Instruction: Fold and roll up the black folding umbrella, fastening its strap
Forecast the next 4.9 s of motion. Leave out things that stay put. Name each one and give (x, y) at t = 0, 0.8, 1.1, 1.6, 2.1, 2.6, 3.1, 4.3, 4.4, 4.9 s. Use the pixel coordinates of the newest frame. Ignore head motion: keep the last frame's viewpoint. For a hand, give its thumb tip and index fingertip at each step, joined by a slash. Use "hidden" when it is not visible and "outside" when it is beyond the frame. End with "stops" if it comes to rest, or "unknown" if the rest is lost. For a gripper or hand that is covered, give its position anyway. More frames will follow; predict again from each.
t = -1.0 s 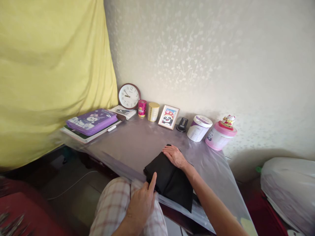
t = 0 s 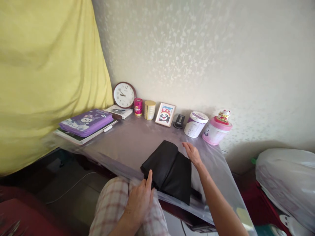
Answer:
left hand: (150, 187)/(151, 171) (150, 187)/(151, 171) (150, 187)/(151, 171) (150, 188)/(151, 171) (150, 187)/(151, 168) (149, 187)/(157, 171) (151, 187)/(155, 170) stops
right hand: (183, 145)/(180, 145) (189, 166)/(191, 173) (190, 160)/(189, 165) (174, 146)/(175, 150) (166, 145)/(165, 149) (165, 149)/(164, 152) (166, 153)/(162, 148) (164, 144)/(161, 146) (167, 142)/(165, 146) (177, 165)/(173, 164)

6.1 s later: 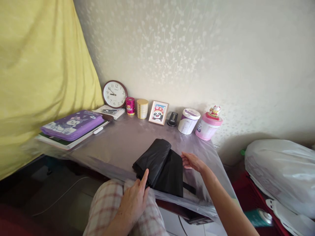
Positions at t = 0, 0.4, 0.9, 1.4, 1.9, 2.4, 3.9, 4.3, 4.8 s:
right hand: (181, 153)/(180, 158) (179, 156)/(180, 159) (180, 159)/(181, 160) (177, 158)/(177, 162) (171, 149)/(170, 148) (160, 145)/(163, 141) (151, 164)/(146, 159) (158, 144)/(156, 142) (180, 150)/(178, 150)

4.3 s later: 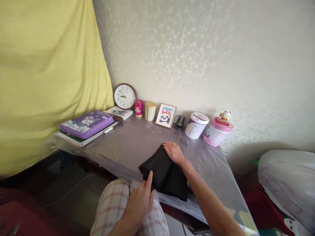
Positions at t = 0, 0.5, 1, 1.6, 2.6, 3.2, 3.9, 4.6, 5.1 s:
black folding umbrella: (162, 170) (163, 169) (163, 169) (162, 169) (160, 168) (159, 168) (160, 168) (169, 163) (190, 178)
left hand: (151, 189)/(151, 172) (152, 188)/(151, 172) (152, 188)/(151, 172) (152, 188)/(150, 172) (152, 188)/(151, 173) (152, 188)/(149, 171) (152, 189)/(153, 171) (160, 183)/(153, 164) (170, 190)/(159, 171)
right hand: (165, 148)/(162, 146) (187, 155)/(185, 155) (185, 161)/(183, 163) (181, 156)/(181, 154) (167, 156)/(164, 153) (162, 156)/(164, 147) (162, 162)/(159, 156) (193, 146)/(187, 148) unknown

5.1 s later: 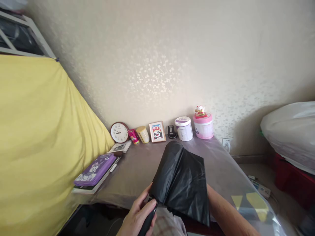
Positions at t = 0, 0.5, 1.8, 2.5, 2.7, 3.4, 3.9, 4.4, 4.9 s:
black folding umbrella: (177, 180) (166, 179) (164, 182) (161, 182) (164, 182) (161, 182) (161, 183) (159, 183) (155, 182)
left hand: (155, 198)/(152, 185) (152, 197)/(149, 188) (153, 201)/(150, 189) (153, 201)/(151, 189) (153, 201)/(151, 189) (153, 201)/(150, 188) (152, 201)/(148, 188) (152, 207)/(153, 185) (150, 204)/(149, 184)

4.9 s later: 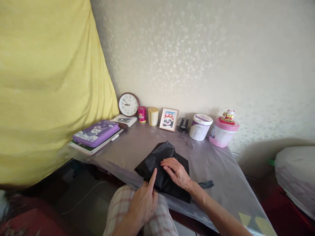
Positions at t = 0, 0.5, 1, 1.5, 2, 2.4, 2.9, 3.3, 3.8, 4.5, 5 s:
left hand: (153, 190)/(155, 170) (154, 192)/(154, 172) (154, 193)/(154, 173) (155, 191)/(151, 174) stops
right hand: (166, 166)/(161, 164) (166, 152)/(162, 149) (157, 167)/(152, 166) (162, 147)/(162, 150) (190, 156)/(189, 159) (187, 159)/(186, 158) (178, 167)/(173, 163) (170, 195)/(165, 196) (188, 166)/(189, 168) (175, 155)/(175, 156) (165, 152)/(165, 149)

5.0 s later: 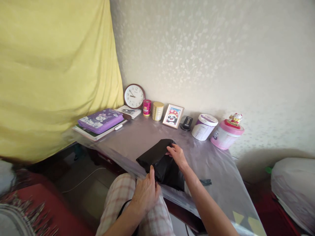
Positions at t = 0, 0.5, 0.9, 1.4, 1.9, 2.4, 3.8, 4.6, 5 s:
right hand: (167, 147)/(168, 144) (165, 150)/(164, 146) (167, 156)/(163, 153) (169, 147)/(165, 144) (167, 143)/(164, 142) (190, 155)/(188, 157) (178, 171)/(174, 171) (180, 156)/(180, 159) (174, 147)/(174, 146)

